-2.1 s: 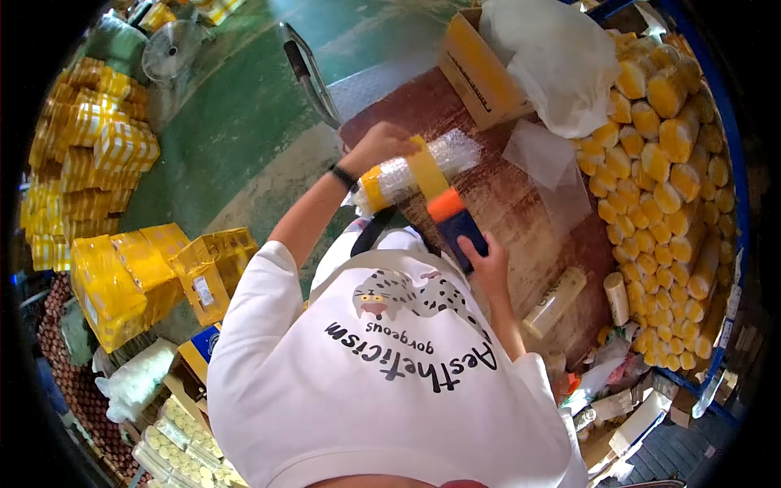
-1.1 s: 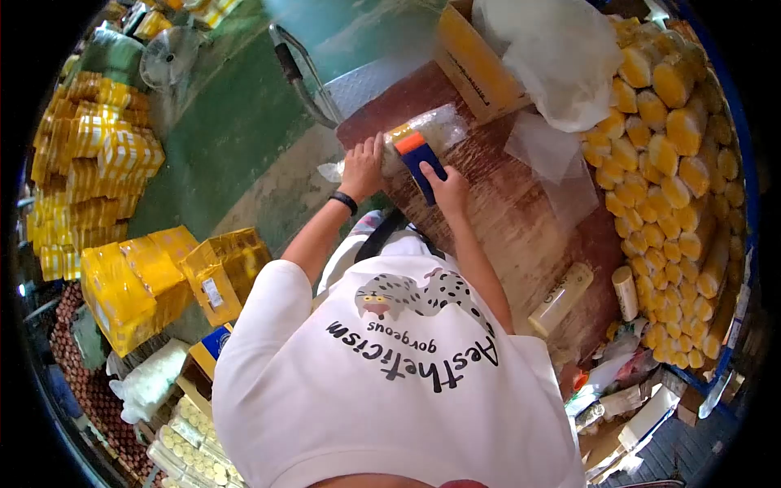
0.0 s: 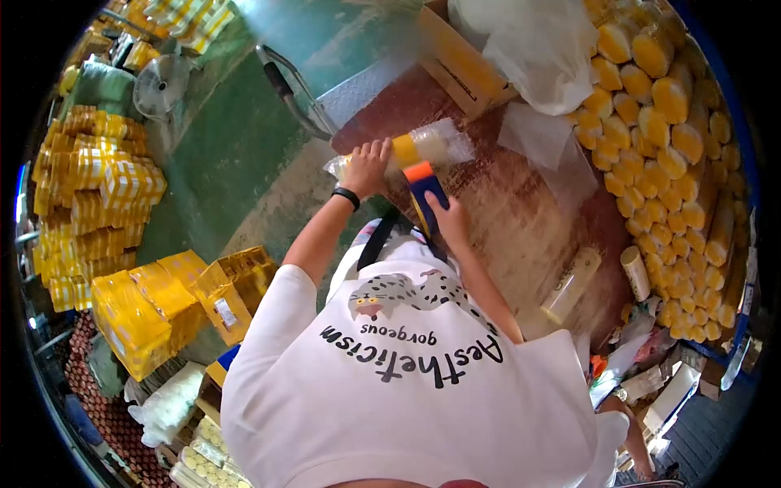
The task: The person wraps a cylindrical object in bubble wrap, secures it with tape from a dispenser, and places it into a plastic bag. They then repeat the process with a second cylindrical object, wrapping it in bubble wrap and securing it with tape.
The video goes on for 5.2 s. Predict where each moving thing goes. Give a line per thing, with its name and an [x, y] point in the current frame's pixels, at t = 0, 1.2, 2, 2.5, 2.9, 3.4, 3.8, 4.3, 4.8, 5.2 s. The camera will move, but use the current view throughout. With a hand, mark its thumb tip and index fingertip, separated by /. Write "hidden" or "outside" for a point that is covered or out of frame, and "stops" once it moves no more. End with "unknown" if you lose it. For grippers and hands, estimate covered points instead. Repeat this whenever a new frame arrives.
bubble-wrapped cylinder: [400, 152] [395, 139] [385, 146] [385, 146] [385, 146] [388, 144] [387, 144] [388, 137] [402, 143] [436, 182]
blue and orange tape dispenser with yellow tape: [427, 193] [412, 177] [416, 178] [407, 170] [410, 164] [416, 176] [418, 181] [475, 188] [529, 228] [537, 238]
left hand: [384, 183]/[386, 138] [378, 169]/[377, 130] [407, 196]/[409, 199] [397, 170]/[399, 176] [411, 183]/[410, 181] [375, 160]/[376, 131] [369, 158]/[371, 127] [378, 155]/[387, 124] [412, 161]/[408, 112] [421, 218]/[432, 155]
right hand: [426, 190]/[436, 202] [414, 176]/[430, 187] [432, 177]/[422, 185] [433, 163]/[413, 169] [423, 173]/[415, 172] [422, 185]/[425, 194] [419, 185]/[430, 197] [472, 195]/[492, 192] [520, 226]/[536, 217] [448, 198]/[462, 159]

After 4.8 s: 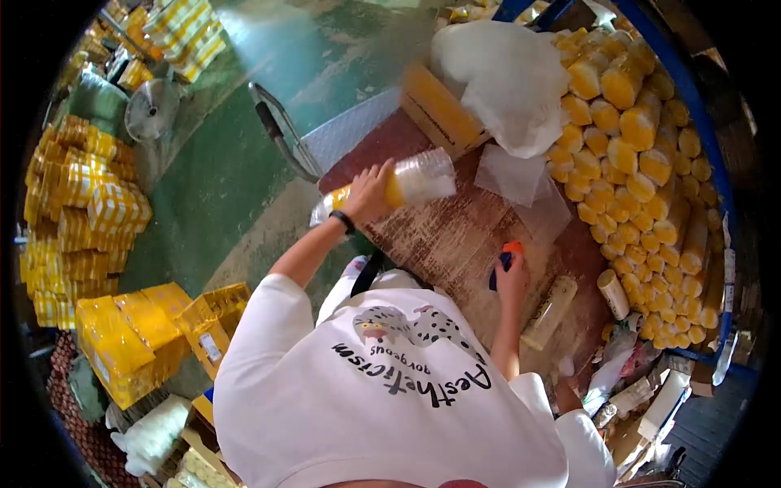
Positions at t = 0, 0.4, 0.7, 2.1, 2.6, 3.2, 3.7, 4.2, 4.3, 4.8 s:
bubble-wrapped cylinder: [387, 189] [420, 227] [427, 236] [422, 232] [427, 229] [430, 239] [431, 242] [452, 264] stops
blue and orange tape dispenser with yellow tape: [505, 264] [513, 272] [513, 272] [513, 272] [513, 272] [513, 272] [513, 254] [496, 279] [491, 280] [503, 276]
left hand: [396, 206]/[393, 160] [407, 260]/[416, 202] [416, 243]/[419, 222] [410, 237]/[405, 217] [419, 251]/[425, 238] [422, 262]/[423, 256] [423, 265]/[433, 247] [458, 304]/[474, 293] [452, 293]/[463, 294] [431, 338]/[436, 345]
right hand: [497, 262]/[512, 252] [431, 241]/[442, 205] [434, 235]/[441, 217] [431, 245]/[441, 234] [430, 256]/[433, 239] [485, 251]/[488, 240] [499, 273]/[513, 270] [497, 293]/[502, 279] [490, 293]/[504, 281] [492, 287]/[512, 270]

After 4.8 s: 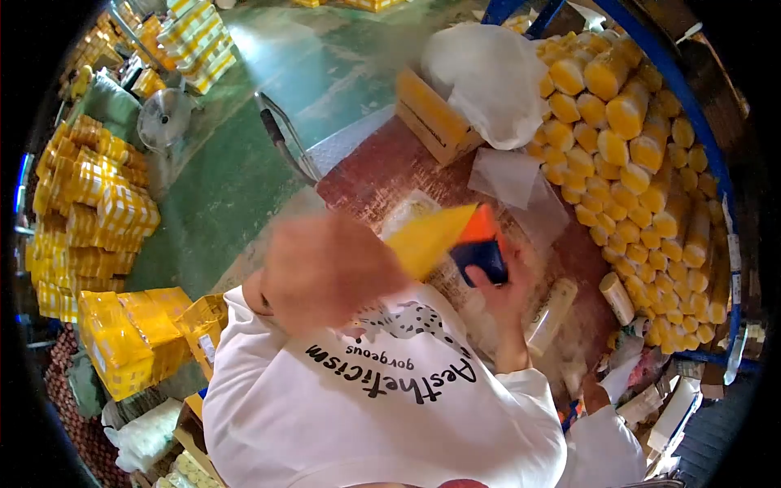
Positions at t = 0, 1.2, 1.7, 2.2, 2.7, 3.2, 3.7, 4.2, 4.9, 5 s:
bubble-wrapped cylinder: [408, 215] [408, 215] [406, 224] [403, 222] [401, 224] [391, 232] [383, 237] [390, 228] [400, 236] [401, 237]
strip of yellow tape: [427, 239] [523, 199] [464, 193] [432, 178] [477, 261] [418, 246] [387, 232] [386, 223] [396, 237] [397, 239]
left hand: [378, 274]/[381, 279] [359, 145]/[345, 122] [406, 251]/[408, 232] [409, 247]/[410, 228] [402, 237]/[414, 223] [373, 231]/[402, 229] [376, 238]/[400, 230] [386, 243]/[403, 234] [401, 251]/[411, 235] [408, 240]/[421, 220]
right hand: [470, 263]/[492, 248] [518, 227]/[540, 205] [420, 227]/[424, 197] [424, 231]/[424, 200] [499, 249]/[497, 231] [436, 223]/[433, 215] [409, 216]/[406, 205] [398, 214]/[395, 198] [380, 197]/[385, 193] [384, 187]/[388, 189]

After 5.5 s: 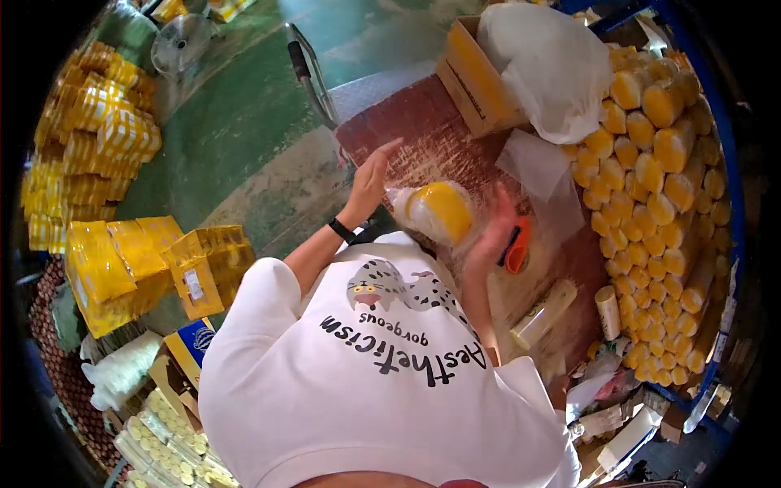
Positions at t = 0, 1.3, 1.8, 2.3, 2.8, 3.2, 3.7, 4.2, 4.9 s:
bubble-wrapped cylinder: [433, 211] [433, 211] [433, 211] [433, 211] [433, 211] [422, 201] [427, 202] [414, 183] [374, 147]
blue and orange tape dispenser with yellow tape: [516, 244] [505, 256] [446, 319] [498, 268] [468, 254] [459, 248] [455, 245] [432, 178] [406, 129]
left hand: [391, 160]/[408, 150] [452, 232]/[480, 175] [421, 296]/[426, 296] [370, 97]/[375, 100] [392, 153]/[393, 156] [408, 178]/[400, 184] [422, 172]/[436, 164] [412, 120]/[422, 117] [399, 204]/[404, 177]
right hand: [503, 211]/[496, 189] [511, 268]/[520, 261] [449, 329]/[457, 307] [499, 294]/[502, 281] [469, 267]/[472, 267] [456, 257]/[462, 263] [450, 256]/[452, 253] [431, 186]/[432, 191] [411, 121]/[414, 138]

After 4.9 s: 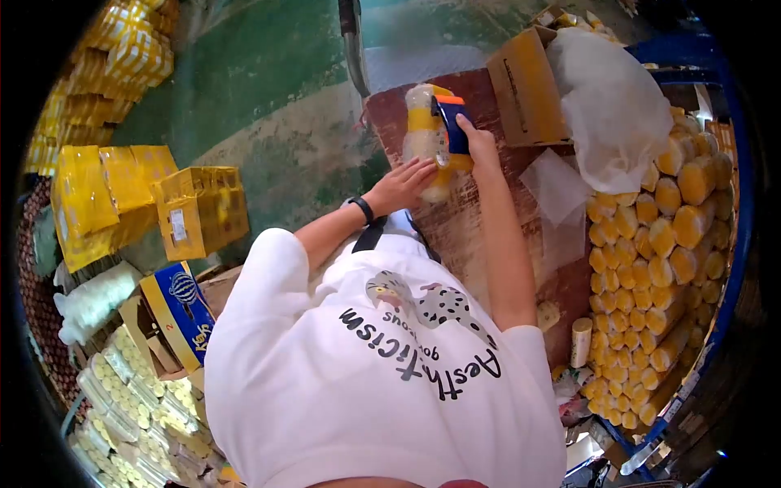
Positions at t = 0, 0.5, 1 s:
bubble-wrapped cylinder: [425, 143] [427, 144] [438, 153]
blue and orange tape dispenser with yellow tape: [454, 126] [457, 220] [551, 140]
right hand: [459, 117]/[456, 134] [476, 217]/[464, 225] [595, 134]/[578, 123]

